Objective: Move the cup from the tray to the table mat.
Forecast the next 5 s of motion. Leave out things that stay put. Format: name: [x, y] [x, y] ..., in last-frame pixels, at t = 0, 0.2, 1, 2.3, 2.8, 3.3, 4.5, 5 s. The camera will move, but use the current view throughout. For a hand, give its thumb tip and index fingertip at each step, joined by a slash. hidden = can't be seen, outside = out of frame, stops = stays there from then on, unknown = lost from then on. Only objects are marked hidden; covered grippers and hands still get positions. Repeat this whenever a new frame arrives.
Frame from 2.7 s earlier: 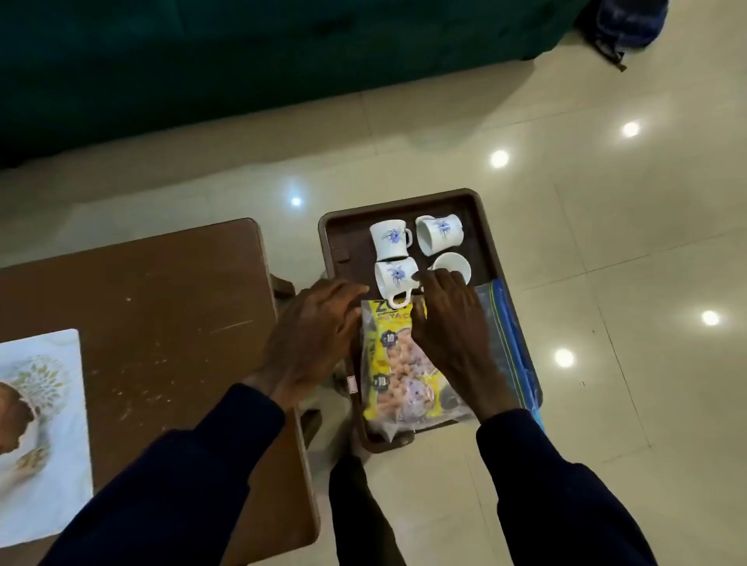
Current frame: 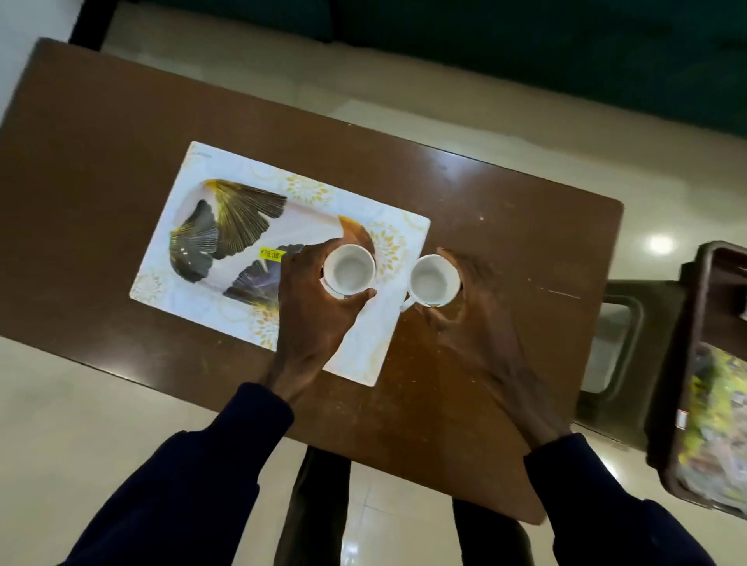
white cup with blue flower: [349, 270] [283, 251] [245, 207] [247, 212] [250, 212] stops
white cup with blue flower: hidden [365, 260] [296, 230] [304, 225] stops
left hand: [378, 290]/[337, 246] [313, 268]/[276, 226] [269, 228]/[243, 189] [265, 232]/[242, 192] [261, 229]/[243, 188] [260, 227]/[243, 191] [294, 252]/[290, 245] [554, 292]/[551, 289]

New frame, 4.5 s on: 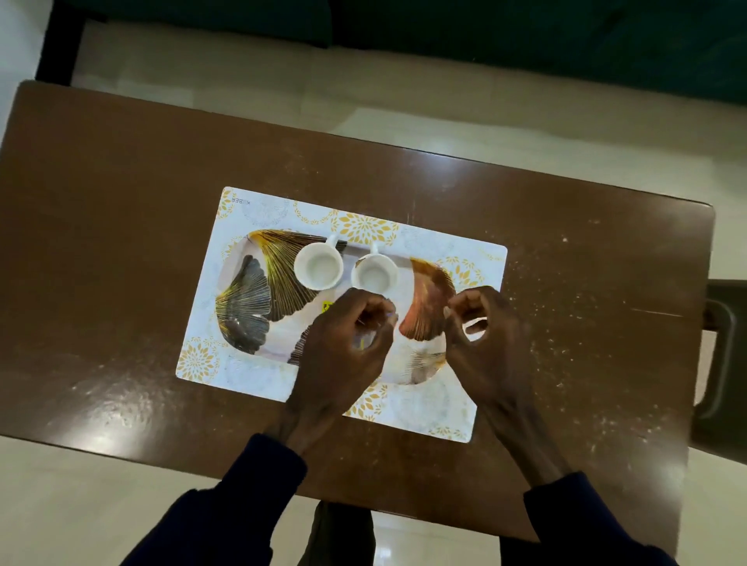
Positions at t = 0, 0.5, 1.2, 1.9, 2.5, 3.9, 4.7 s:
white cup with blue flower: hidden outside outside outside outside [285, 336] [295, 334]
white cup with blue flower: hidden outside outside outside outside [362, 349] [352, 348]
left hand: [393, 319]/[386, 311] [705, 335]/[694, 328] outside outside outside [329, 347]/[274, 320] [304, 366]/[296, 311]
right hand: [443, 312]/[453, 306] [717, 346]/[717, 332] outside outside outside [347, 365]/[378, 330] [335, 364]/[374, 324]

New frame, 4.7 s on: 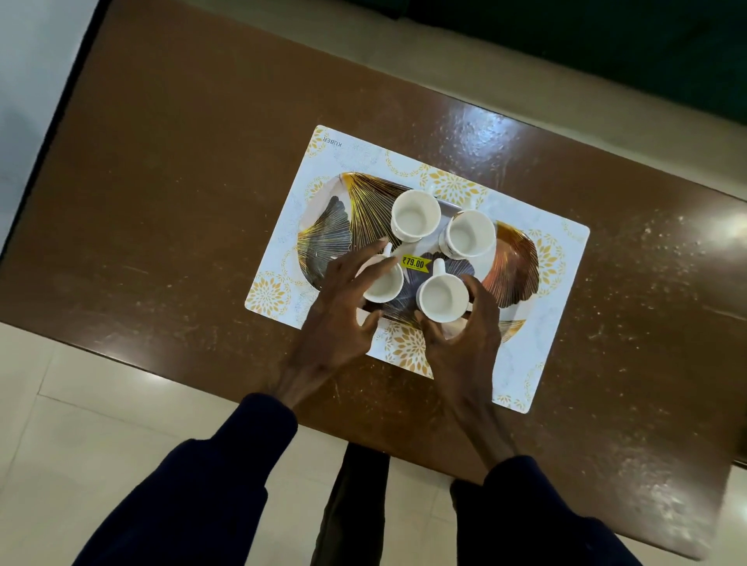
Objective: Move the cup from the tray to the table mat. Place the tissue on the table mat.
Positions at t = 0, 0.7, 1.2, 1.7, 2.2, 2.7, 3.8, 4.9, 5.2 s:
left hand: [383, 313]/[389, 254] [405, 308]/[368, 255] [393, 304]/[371, 258] [397, 308]/[376, 252] [398, 302]/[375, 248] [403, 298]/[381, 248] [436, 273]/[437, 266] outside outside
right hand: [417, 314]/[464, 279] [421, 316]/[463, 280] [414, 313]/[463, 276] [430, 328]/[464, 275] [433, 322]/[471, 275] [444, 323]/[462, 269] [512, 312]/[511, 283] outside outside

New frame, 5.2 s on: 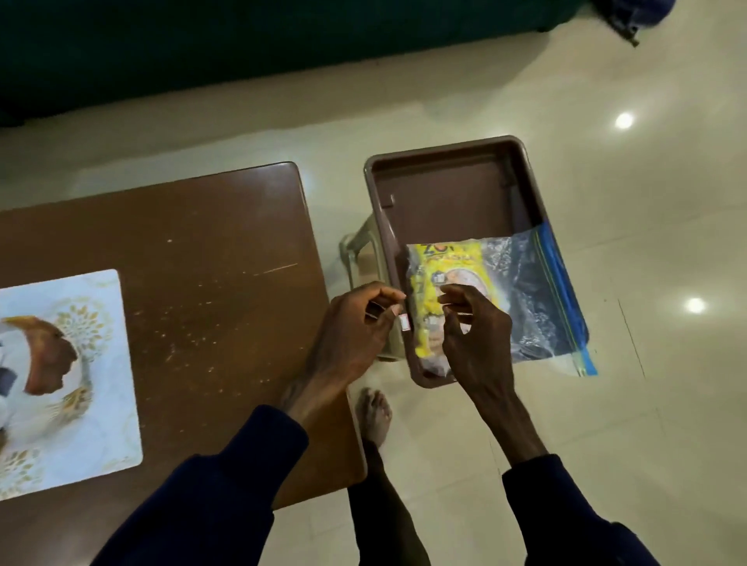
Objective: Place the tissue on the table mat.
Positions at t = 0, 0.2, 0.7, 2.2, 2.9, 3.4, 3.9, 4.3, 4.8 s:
folded white tissues: hidden hidden hidden [456, 287] [261, 311] [98, 358] [93, 375] [121, 335] [93, 331]
clear zip bag with blue seal: [496, 301] [496, 301] [494, 297] [465, 165] [473, 172] stops
yellow soya chunks packet: [449, 274] [449, 274] [458, 279] [459, 185] [450, 199] stops
yellow soya chunks packet: [434, 338] [434, 338] [454, 334] [504, 202] [494, 200] stops
left hand: [396, 304]/[405, 298] [433, 300]/[436, 276] [461, 270]/[446, 255] [434, 215]/[430, 212] [232, 305]/[228, 291] [79, 364]/[66, 346] [61, 396]/[53, 369] [33, 417]/[24, 397] [7, 422]/[1, 403]
right hand: [454, 313]/[443, 288] [490, 323]/[481, 298] [507, 344]/[496, 333] [457, 296]/[473, 282] [275, 296]/[272, 299] [91, 344]/[86, 341] [86, 367]/[112, 345] [111, 328]/[124, 316] [90, 352]/[87, 315]

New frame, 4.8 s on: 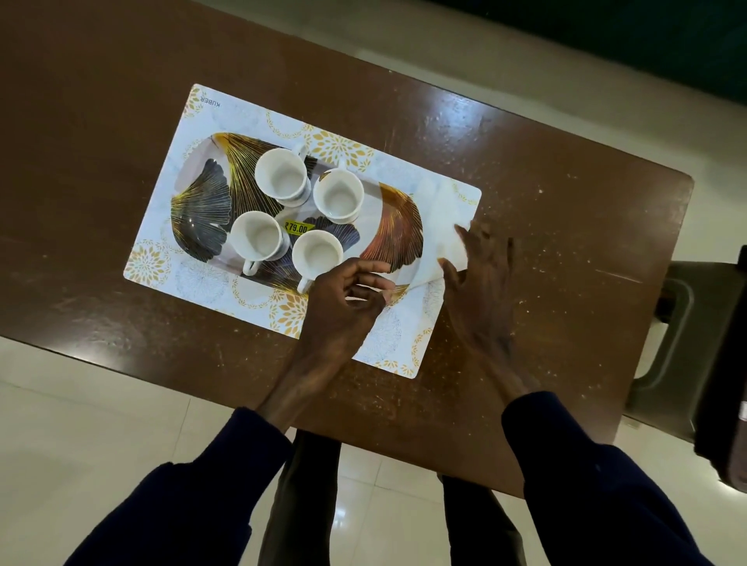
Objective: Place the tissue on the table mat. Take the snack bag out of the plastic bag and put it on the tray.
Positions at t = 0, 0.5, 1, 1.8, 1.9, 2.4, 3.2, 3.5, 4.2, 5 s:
left hand: [388, 291]/[384, 269] [388, 288]/[386, 268] [391, 287]/[390, 268] [616, 270]/[610, 264] [689, 274]/[672, 268] outside outside outside outside outside
right hand: [442, 259]/[461, 225] [421, 263]/[434, 230] [425, 264]/[435, 235] [653, 304]/[651, 282] [709, 317]/[706, 299] outside outside outside outside outside

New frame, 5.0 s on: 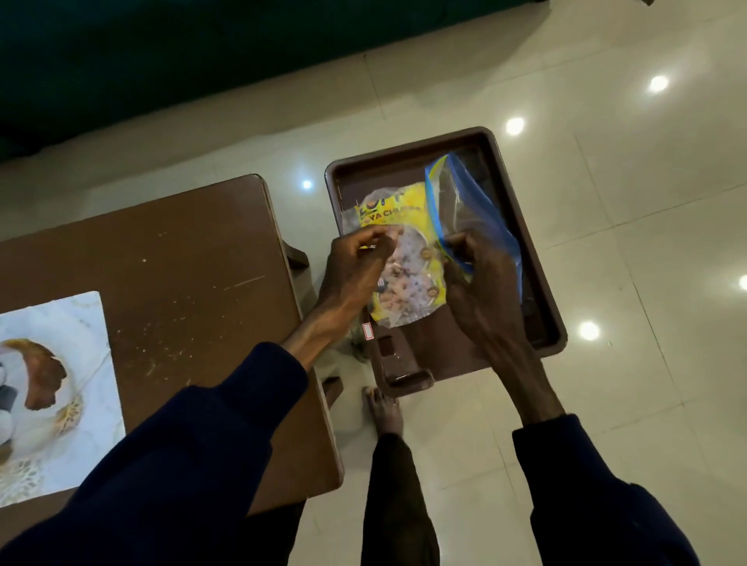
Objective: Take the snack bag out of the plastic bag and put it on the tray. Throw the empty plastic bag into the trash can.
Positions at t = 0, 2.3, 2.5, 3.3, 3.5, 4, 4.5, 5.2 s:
clear zip bag with blue seal: [430, 239] [316, 319] [315, 322] [311, 340] [344, 344] [402, 346] [380, 348] [211, 391]
yellow soya chunks packet: [399, 228] hidden [406, 281] stops
yellow soya chunks packet: [409, 292] [281, 327] [280, 333] [277, 327] [325, 324] [485, 248] [457, 265] [361, 312]
left hand: [394, 239]/[398, 232] [269, 347]/[251, 271] [283, 352]/[255, 273] [280, 362]/[259, 281] [309, 349]/[302, 275] [337, 355]/[357, 269] [321, 359]/[322, 271] [50, 439]/[12, 395]

